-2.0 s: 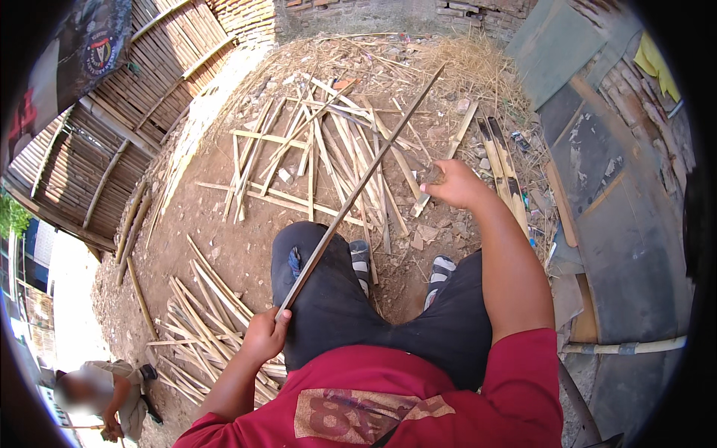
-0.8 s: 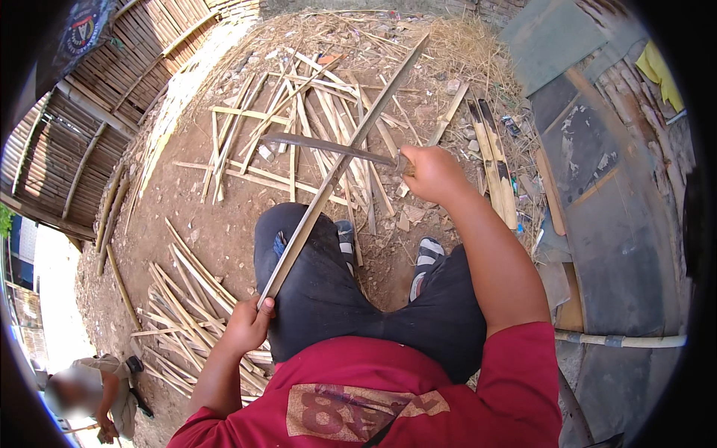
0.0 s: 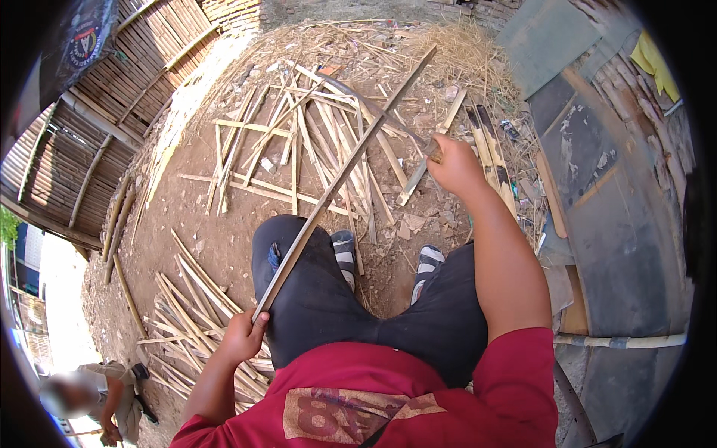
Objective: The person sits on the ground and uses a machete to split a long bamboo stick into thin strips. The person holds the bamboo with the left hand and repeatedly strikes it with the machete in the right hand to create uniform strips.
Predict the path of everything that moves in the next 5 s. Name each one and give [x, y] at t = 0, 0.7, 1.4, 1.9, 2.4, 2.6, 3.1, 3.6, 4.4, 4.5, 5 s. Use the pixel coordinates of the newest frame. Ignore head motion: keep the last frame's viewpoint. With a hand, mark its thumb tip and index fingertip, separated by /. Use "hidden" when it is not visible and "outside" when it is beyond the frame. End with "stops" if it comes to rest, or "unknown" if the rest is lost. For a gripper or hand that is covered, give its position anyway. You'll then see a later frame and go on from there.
long split bamboo strip: [344, 174] [340, 188] [333, 192] [333, 192] [343, 195] [340, 200] [344, 201] [345, 197] [349, 209] [350, 206] [348, 200]
machete with wooden handle: [383, 114] [357, 152] [361, 151] [355, 148] [346, 194] [395, 121] [424, 97] [376, 132] [358, 167] [344, 211] [388, 126]
left hand: [267, 314]/[261, 324] [265, 317]/[260, 332] [264, 316]/[260, 336] [256, 323]/[253, 342] [253, 331]/[250, 342] [252, 332]/[249, 342] [246, 334]/[243, 343] [250, 337]/[245, 343] [252, 339]/[244, 339] [253, 339]/[245, 339] [256, 334]/[248, 335]
right hand: [431, 163]/[431, 145] [411, 188]/[411, 176] [417, 174]/[418, 162] [414, 177]/[416, 162] [411, 188]/[404, 171] [449, 161]/[454, 152] [459, 150]/[466, 142] [436, 164]/[438, 151] [423, 187]/[418, 168] [409, 199]/[397, 178] [435, 175]/[435, 161]

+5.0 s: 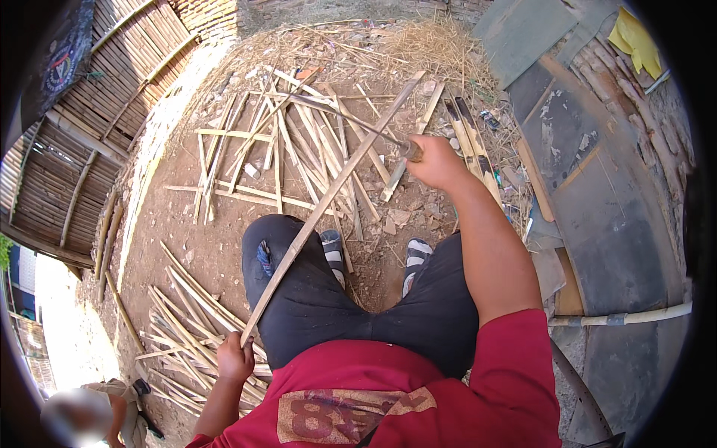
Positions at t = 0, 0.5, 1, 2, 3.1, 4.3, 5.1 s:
long split bamboo strip: [327, 199] [310, 214] [320, 197] [324, 199] [319, 196] [319, 193] [334, 189]
machete with wooden handle: [358, 122] [386, 85] [357, 111] [334, 176] [321, 173] [323, 147] [330, 154]
left hand: [249, 339]/[241, 341] [245, 338]/[239, 345] [244, 338]/[239, 346] [242, 335]/[236, 344] [253, 333]/[252, 353] [257, 327]/[255, 346] [257, 333]/[256, 353]
right hand: [409, 165]/[408, 152] [418, 143]/[421, 130] [409, 154]/[409, 129] [396, 186]/[388, 165] [386, 192]/[377, 165] [387, 174]/[383, 158] [403, 157]/[400, 151]

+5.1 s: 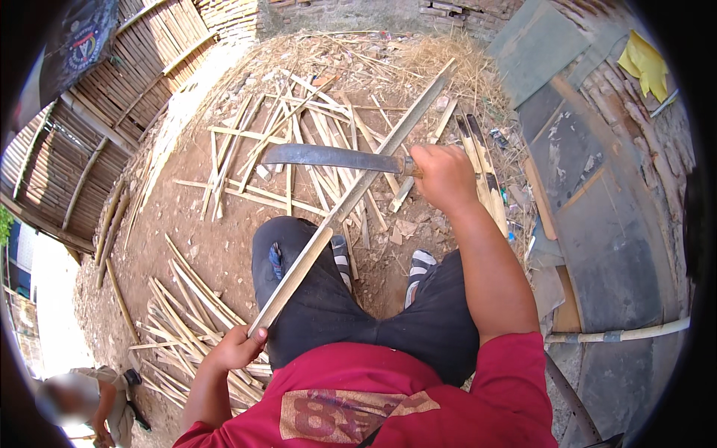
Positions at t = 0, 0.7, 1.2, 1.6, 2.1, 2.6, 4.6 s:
long split bamboo strip: [352, 195] [353, 185] [354, 181] [354, 170] [361, 176] [347, 176] [347, 165]
machete with wooden handle: [353, 160] [331, 187] [323, 190] [311, 203] [328, 183] [361, 130] [329, 168]
left hand: [263, 329]/[259, 350] [265, 329]/[261, 352] [272, 324]/[270, 347] [288, 312]/[285, 337] [283, 318]/[278, 341] [278, 316]/[276, 341] [279, 311]/[277, 336]
right hand: [421, 169]/[420, 163] [400, 178]/[397, 175] [389, 183]/[388, 183] [375, 196]/[374, 191] [396, 187]/[396, 173] [409, 176]/[415, 162] [389, 172]/[396, 163]

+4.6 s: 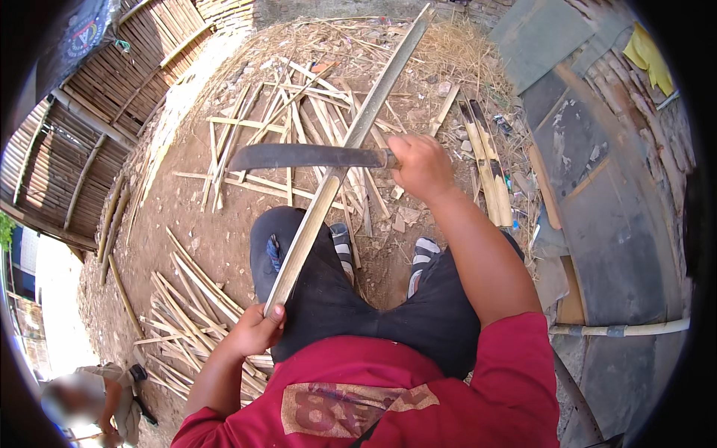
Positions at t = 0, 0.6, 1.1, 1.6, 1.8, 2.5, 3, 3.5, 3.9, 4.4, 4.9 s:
long split bamboo strip: [347, 152] [345, 176] [329, 204] [336, 197] [329, 195] [334, 188] [340, 187] [336, 185] [343, 190] [347, 189] [350, 200]
machete with wooden handle: [329, 156] [367, 111] [330, 166] [308, 212] [322, 179] [326, 175] [369, 132] [377, 119] [390, 114] [383, 116] [362, 157]
left hand: [279, 304]/[278, 329] [277, 313]/[273, 334] [267, 330]/[264, 351] [266, 329]/[262, 349] [267, 328]/[263, 348] [264, 328]/[259, 347] [264, 327]/[259, 344] [265, 324]/[260, 342] [265, 324]/[259, 339] [261, 326]/[257, 339] [255, 332]/[248, 344]
right hand: [392, 159]/[398, 150] [409, 159]/[411, 147] [389, 183]/[388, 173] [375, 209]/[372, 196] [385, 199]/[384, 186] [393, 185]/[387, 174] [416, 172]/[413, 161] [432, 156]/[431, 145] [439, 151]/[442, 137] [439, 150]/[441, 139] [431, 163]/[431, 149]

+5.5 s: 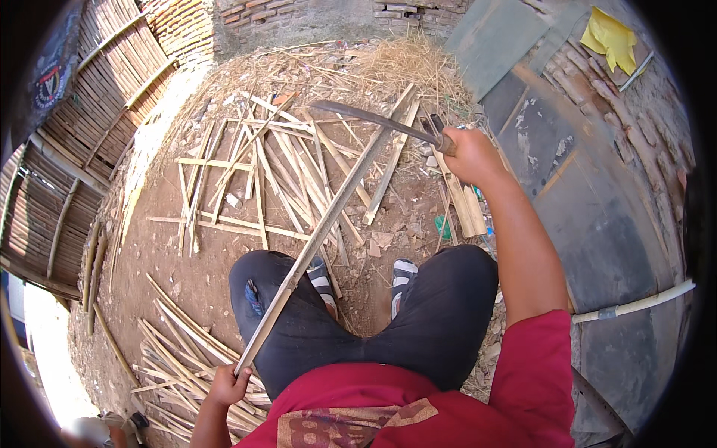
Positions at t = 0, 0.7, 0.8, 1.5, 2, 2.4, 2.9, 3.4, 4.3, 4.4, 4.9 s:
long split bamboo strip: [324, 226] [332, 230] [330, 227] [329, 240] [314, 227] [313, 222] [322, 226] [317, 228] stops
machete with wooden handle: [388, 123] [359, 207] [371, 159] [318, 246] [318, 206] [314, 203] [309, 243] [368, 138] [340, 146] [329, 163] [325, 198]
right hand: [444, 161]/[444, 153] [432, 186]/[427, 174] [437, 181]/[435, 169] [387, 239]/[378, 223] [384, 226]/[381, 214] [385, 224]/[383, 209] [383, 223]/[381, 211] [412, 186]/[412, 177] [389, 186]/[395, 171] [384, 190]/[387, 173] [379, 219]/[377, 201]

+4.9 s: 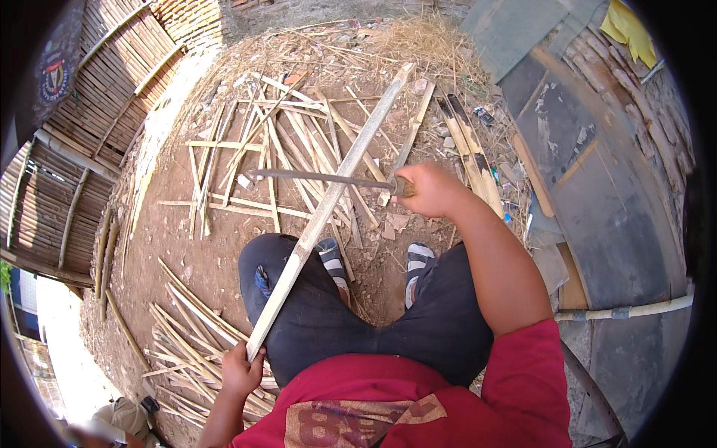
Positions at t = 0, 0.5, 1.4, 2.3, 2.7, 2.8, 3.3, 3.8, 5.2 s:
long split bamboo strip: [326, 208] [327, 210] [339, 207] [341, 209] [340, 217] [342, 214] [342, 216] [338, 214] [334, 135]
machete with wooden handle: [338, 179] [318, 184] [333, 194] [341, 164] [358, 150] [335, 193] [391, 134] [391, 107] [341, 140]
left hand: [263, 350]/[251, 357] [267, 351]/[257, 358] [266, 347]/[258, 354] [266, 353]/[256, 354] [263, 354]/[251, 354] [261, 354]/[250, 354] [259, 352]/[250, 352] [252, 357]/[246, 355] [282, 294]/[273, 305]
right hand: [396, 203]/[394, 183] [382, 207]/[376, 192] [399, 196]/[396, 180] [405, 195]/[404, 179] [414, 184]/[411, 165] [410, 194]/[407, 178] [438, 168]/[439, 150] [440, 160]/[438, 141] [408, 185]/[411, 169]

